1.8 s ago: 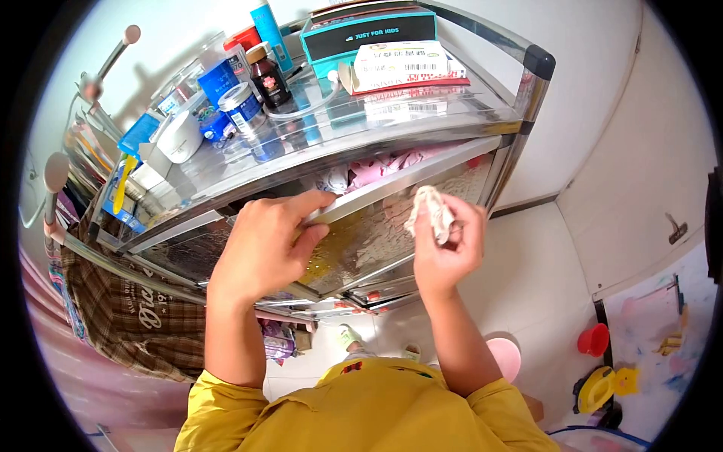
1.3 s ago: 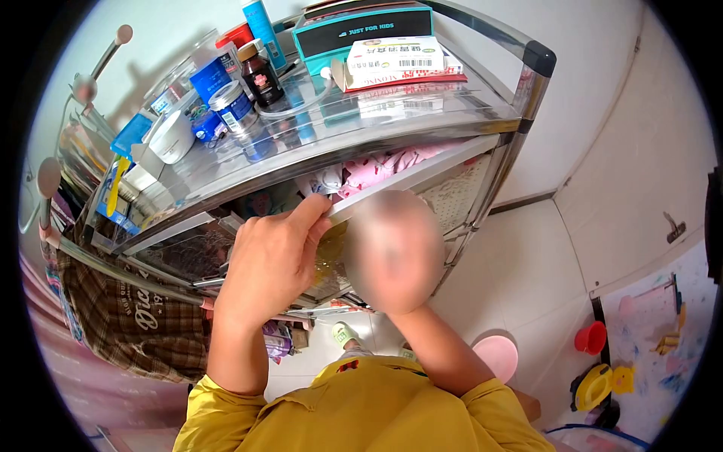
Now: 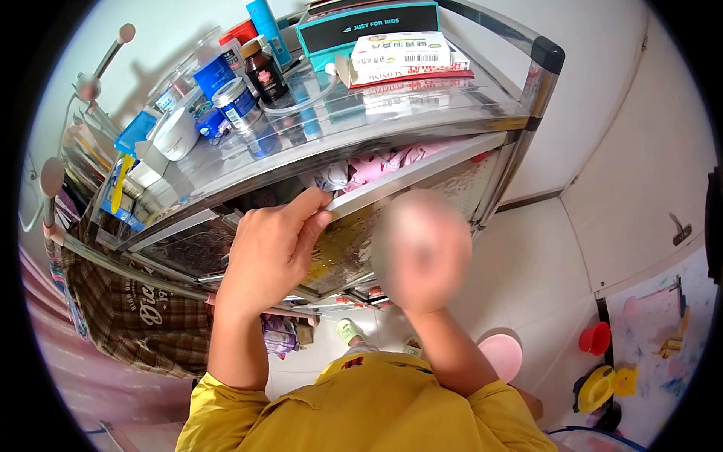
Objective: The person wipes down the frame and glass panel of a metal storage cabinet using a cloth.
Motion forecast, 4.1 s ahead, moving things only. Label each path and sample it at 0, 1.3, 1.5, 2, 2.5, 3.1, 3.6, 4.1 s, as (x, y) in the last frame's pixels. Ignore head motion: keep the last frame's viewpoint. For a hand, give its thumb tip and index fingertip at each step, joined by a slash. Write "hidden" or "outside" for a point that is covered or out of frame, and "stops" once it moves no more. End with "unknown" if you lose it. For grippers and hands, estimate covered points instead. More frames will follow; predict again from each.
crumpled white cloth: hidden (377, 223) (430, 208) (417, 214) (410, 216) (447, 200) stops
metal-framed patterned glass cabinet door: (350, 240) (348, 234) (351, 232) (355, 232) (356, 232) (373, 230) (376, 226) (378, 225)
left hand: (326, 214)/(320, 210) (324, 210)/(319, 205) (325, 209)/(321, 204) (325, 206)/(320, 204) (322, 208)/(319, 205) (359, 190)/(351, 188) (363, 192)/(353, 194) (363, 192)/(354, 194)
right hand: (404, 227)/(410, 204) (379, 230)/(379, 203) (419, 209)/(438, 187) (411, 212)/(424, 196) (403, 214)/(414, 195) (434, 200)/(453, 181) (428, 200)/(448, 183) (433, 198)/(451, 177)

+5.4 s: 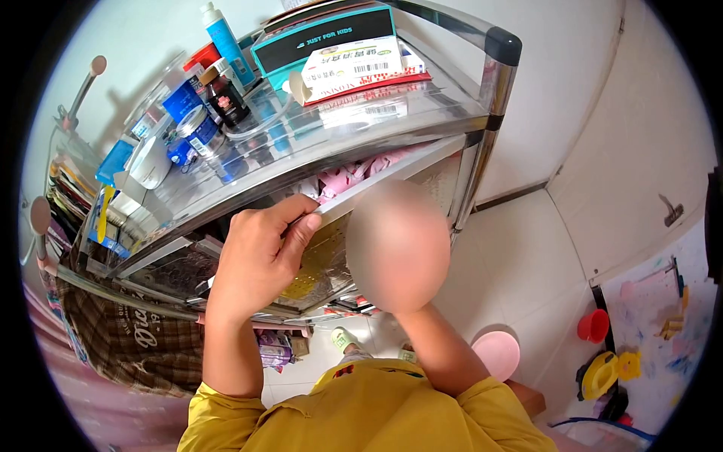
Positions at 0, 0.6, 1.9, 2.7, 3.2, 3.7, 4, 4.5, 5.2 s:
crumpled white cloth: hidden (321, 260) (442, 192) hidden hidden hidden hidden (481, 181) (483, 164)
metal-framed patterned glass cabinet door: (329, 249) (323, 248) (384, 236) (364, 234) (367, 227) (409, 213) stops
left hand: (315, 217)/(311, 219) (314, 217)/(311, 219) (374, 193)/(369, 188) (366, 189)/(366, 181) (360, 183)/(360, 177) (399, 179)/(409, 153) (399, 174)/(412, 151) (391, 173)/(408, 154) (390, 175)/(402, 155)
right hand: (379, 232)/(384, 204) (318, 266)/(317, 239) (437, 197)/(450, 173) (446, 185)/(463, 160) (412, 201)/(420, 172) (480, 187)/(497, 169) (483, 163)/(496, 141) (476, 187)/(488, 165) (481, 169)/(493, 149)

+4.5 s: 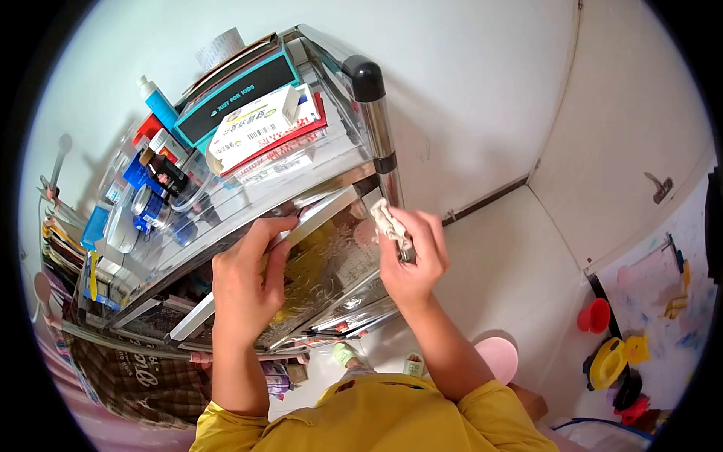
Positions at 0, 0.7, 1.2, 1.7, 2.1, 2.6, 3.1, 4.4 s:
crumpled white cloth: (391, 225) (382, 211) (367, 231) (374, 234) (380, 250) (361, 226) (364, 245) (394, 245)
left hand: (281, 242)/(289, 224) (280, 245)/(286, 225) (277, 244)/(288, 221) (277, 243)/(287, 222) (277, 242)/(288, 221) (267, 246)/(288, 223) (273, 246)/(287, 224) (293, 276)/(287, 228)
right hand: (389, 230)/(394, 208) (385, 214)/(388, 194) (364, 233)/(369, 211) (369, 236)/(376, 216) (380, 250)/(379, 233) (365, 234)/(367, 209) (382, 249)/(368, 231) (394, 249)/(395, 231)

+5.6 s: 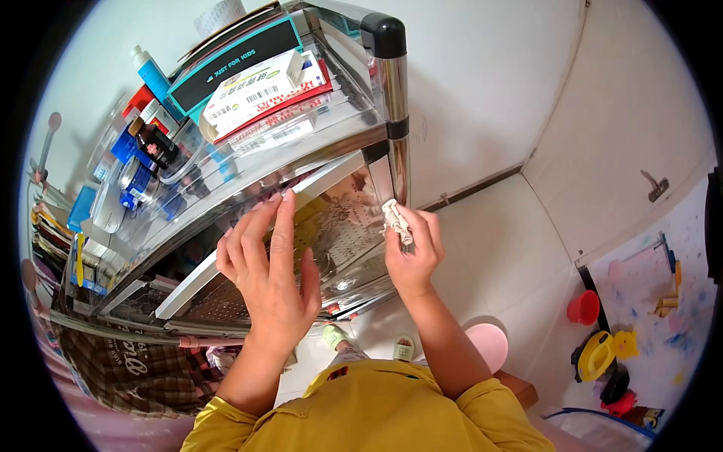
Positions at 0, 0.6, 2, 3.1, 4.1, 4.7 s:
crumpled white cloth: (396, 221) (390, 217) (375, 215) (376, 215) (381, 220) (380, 212)
metal-framed patterned glass cabinet door: (295, 249) (293, 249) (293, 248) (289, 242) (286, 245) (281, 243)
left hand: (297, 259)/(288, 195) (295, 258)/(288, 194) (293, 260)/(287, 193) (291, 257)/(286, 192) (290, 260)/(285, 193) (268, 264)/(260, 198)
right hand: (395, 226)/(401, 205) (392, 225)/(395, 201) (378, 225)/(376, 202) (375, 226)/(377, 201) (375, 226)/(383, 207) (378, 223)/(384, 201)

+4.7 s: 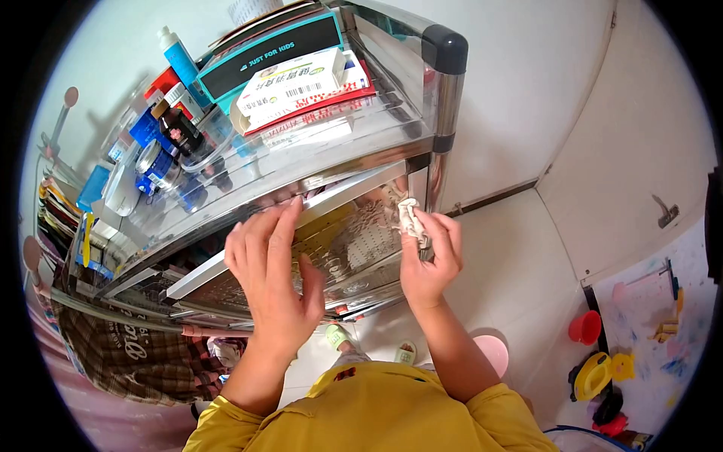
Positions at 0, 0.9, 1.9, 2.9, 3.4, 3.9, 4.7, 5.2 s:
crumpled white cloth: (412, 221) (373, 242) (352, 248) (363, 243) (365, 243) (383, 229) (363, 249) (356, 252)
right hand: (408, 232)/(418, 211) (381, 250)/(383, 229) (363, 250)/(361, 237) (370, 250)/(370, 230) (372, 252)/(364, 226) (381, 241)/(384, 217) (380, 250)/(367, 233) (367, 253)/(350, 241)

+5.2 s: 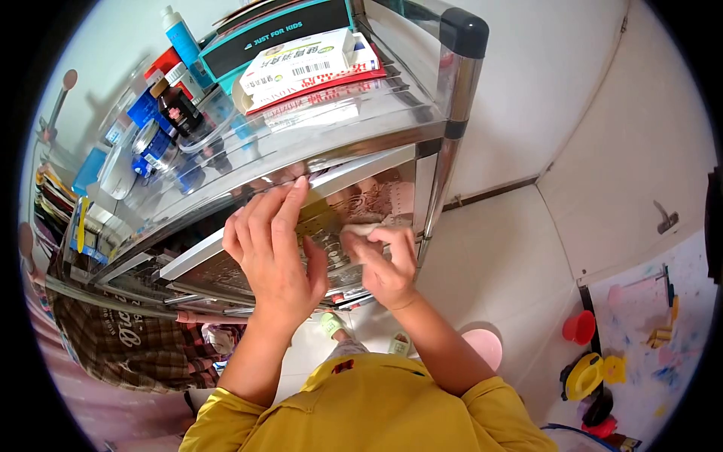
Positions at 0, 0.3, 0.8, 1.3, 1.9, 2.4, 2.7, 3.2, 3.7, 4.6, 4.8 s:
crumpled white cloth: (358, 240) (399, 211) (394, 212) (400, 215) (401, 213) (405, 220) (352, 246) (370, 231) (359, 233) (384, 213) (347, 241)
right hand: (369, 241)/(352, 228) (408, 219)/(396, 199) (405, 227)/(388, 207) (407, 224)/(392, 209) (404, 225)/(402, 201) (401, 234)/(408, 208) (368, 254)/(367, 231) (374, 243)/(376, 221) (374, 245)/(365, 221) (389, 228)/(386, 202) (361, 245)/(346, 227)

